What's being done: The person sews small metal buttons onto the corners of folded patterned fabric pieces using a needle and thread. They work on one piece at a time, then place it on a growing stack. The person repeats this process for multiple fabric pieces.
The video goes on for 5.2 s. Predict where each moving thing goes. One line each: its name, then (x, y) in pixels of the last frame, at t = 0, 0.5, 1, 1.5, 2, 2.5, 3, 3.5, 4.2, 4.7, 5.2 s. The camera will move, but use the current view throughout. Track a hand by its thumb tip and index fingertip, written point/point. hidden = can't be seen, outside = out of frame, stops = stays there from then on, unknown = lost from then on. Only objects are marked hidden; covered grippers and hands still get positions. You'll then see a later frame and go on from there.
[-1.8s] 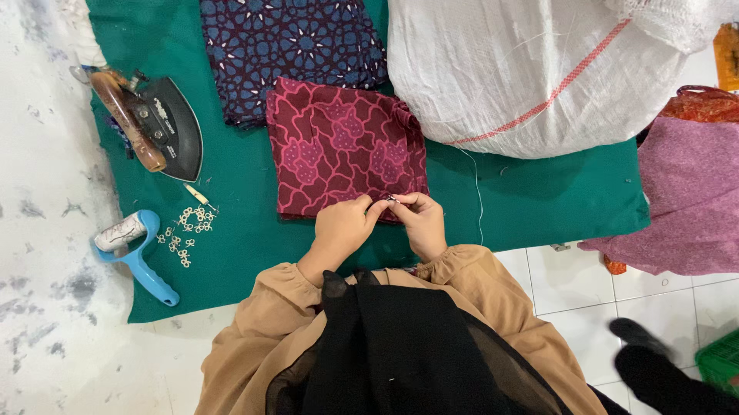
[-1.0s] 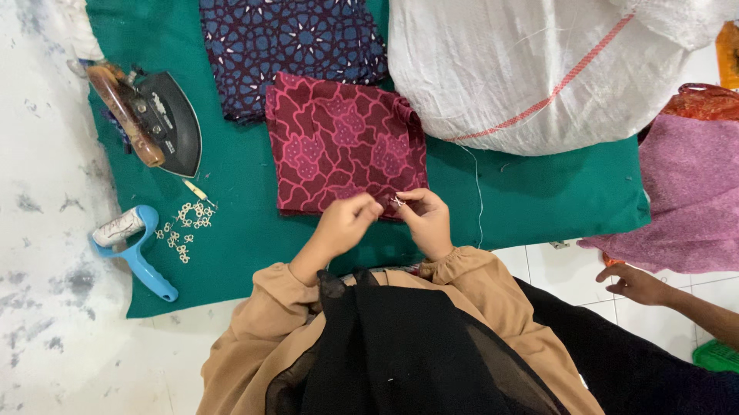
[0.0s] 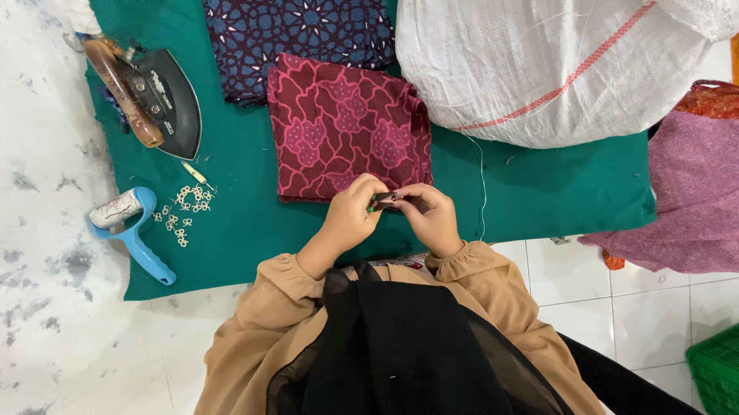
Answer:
black and green thread snips: (379, 202) (375, 206) (374, 206) (371, 200) (373, 195) (386, 194) (394, 207) (388, 197) (371, 175) (381, 186) (372, 187)
small clover-shaped metal button: (395, 197) (394, 196) (392, 195) (391, 194) (394, 193) hidden hidden hidden hidden (395, 179) (398, 181)
left hand: (384, 207)/(385, 194) (387, 218)/(363, 205) (384, 218)/(359, 206) (380, 211)/(361, 198) (385, 206)/(375, 187) (382, 193)/(382, 186) (386, 195)/(384, 191) (382, 195)/(384, 185) (381, 174)/(376, 175) (388, 190)/(383, 182) (383, 193)/(372, 190)
right hand: (397, 201)/(397, 193) (404, 202)/(402, 199) (399, 201)/(397, 197) (397, 200)/(394, 188) (398, 196)/(392, 185) (394, 193)/(392, 182) (395, 186)/(392, 193) (396, 191)/(390, 185) (398, 186)/(423, 169) (395, 188)/(399, 173) (400, 185)/(397, 178)

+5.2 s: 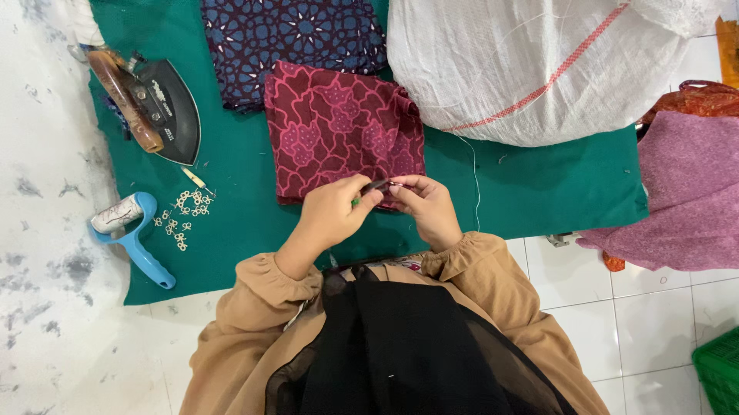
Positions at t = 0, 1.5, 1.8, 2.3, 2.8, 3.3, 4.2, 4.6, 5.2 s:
small clover-shaped metal button: (394, 184) (389, 190) (387, 190) (382, 199) (390, 195) (388, 198) stops
left hand: (379, 196)/(369, 193) (378, 199)/(369, 200) (374, 200)/(368, 206) (358, 179)/(372, 196) (377, 205)/(360, 195) (378, 208)/(359, 200) (378, 202)/(371, 200) stops
right hand: (397, 188)/(393, 182) (393, 192)/(396, 186) (388, 192)/(391, 188) (382, 202)/(383, 197) (393, 195)/(396, 189) stops

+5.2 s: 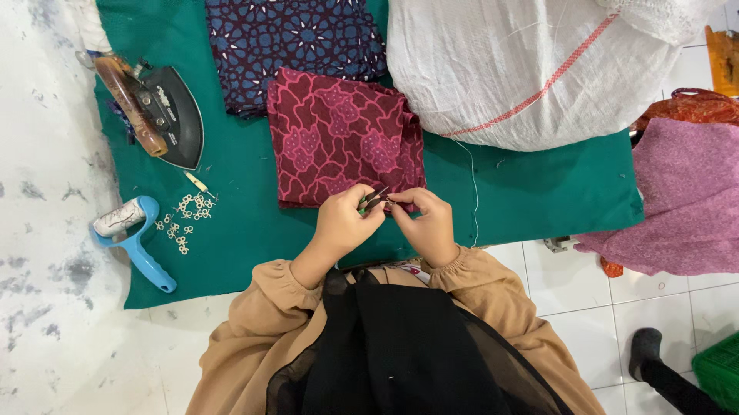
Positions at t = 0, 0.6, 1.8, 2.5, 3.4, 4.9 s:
black and green thread snips: (371, 199) (371, 203) (372, 200) (366, 199) (364, 203) (369, 221)
left hand: (380, 204)/(373, 198) (380, 216)/(365, 195) (378, 205)/(356, 202) (378, 210)/(363, 195) (376, 205)/(378, 195) (377, 208)/(380, 200)

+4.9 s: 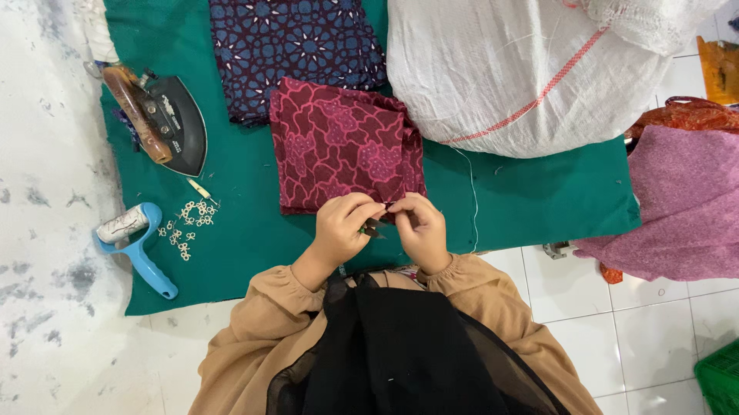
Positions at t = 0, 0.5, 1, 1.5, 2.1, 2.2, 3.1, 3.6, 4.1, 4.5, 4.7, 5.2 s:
black and green thread snips: (369, 227) (366, 228) (371, 210) (373, 211) (383, 208) (383, 208) (367, 214) (370, 210) (352, 199) (361, 212) (368, 222) (369, 221)
left hand: (378, 214)/(381, 206) (383, 220)/(383, 206) (380, 215)/(369, 214) (378, 217)/(369, 217) (377, 209)/(362, 233) (376, 208)/(362, 234) (381, 214)/(382, 202) (382, 211)/(382, 200) (380, 203)/(371, 208) (373, 209)/(367, 216) (377, 231)/(362, 225) (378, 230)/(358, 225)

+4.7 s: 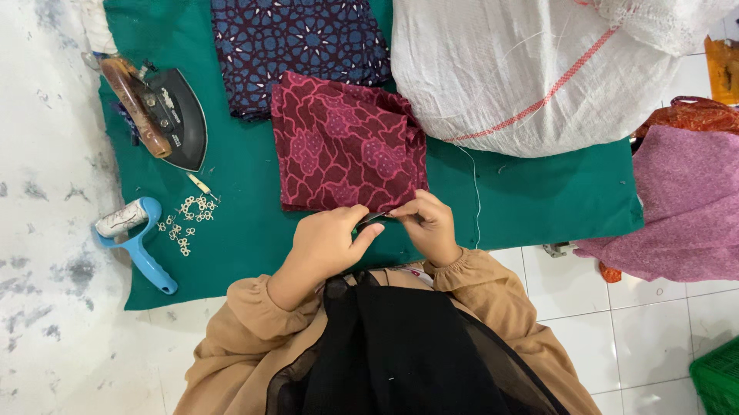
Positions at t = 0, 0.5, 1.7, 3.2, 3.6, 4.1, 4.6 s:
left hand: (378, 228)/(363, 222) (379, 227)/(359, 222) (376, 223)/(356, 220) (381, 212)/(380, 205) (383, 213)/(384, 207) (382, 198)/(377, 195) (382, 204)/(378, 198)
right hand: (396, 212)/(395, 212) (392, 214)/(391, 209) (396, 207)/(393, 205) (391, 217)/(389, 202) (394, 210)/(396, 205) (391, 205)/(399, 199) (396, 201)/(395, 196)

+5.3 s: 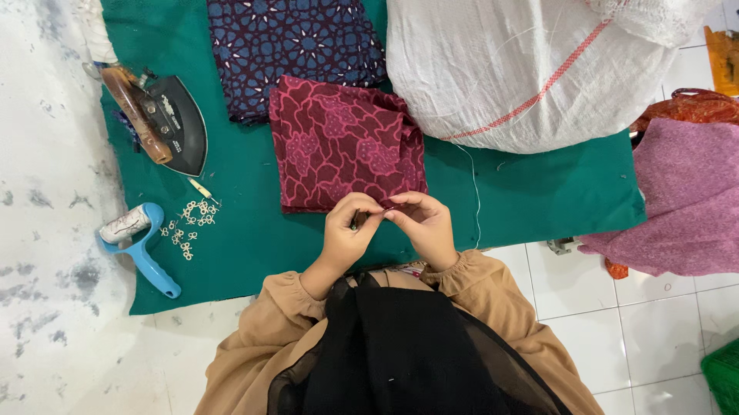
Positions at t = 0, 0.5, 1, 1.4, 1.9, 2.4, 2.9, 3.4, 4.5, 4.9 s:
black and green thread snips: (358, 219) (367, 211) (376, 217) (375, 215) (378, 212) (380, 212) (381, 212) (380, 213) (382, 214) (369, 228)

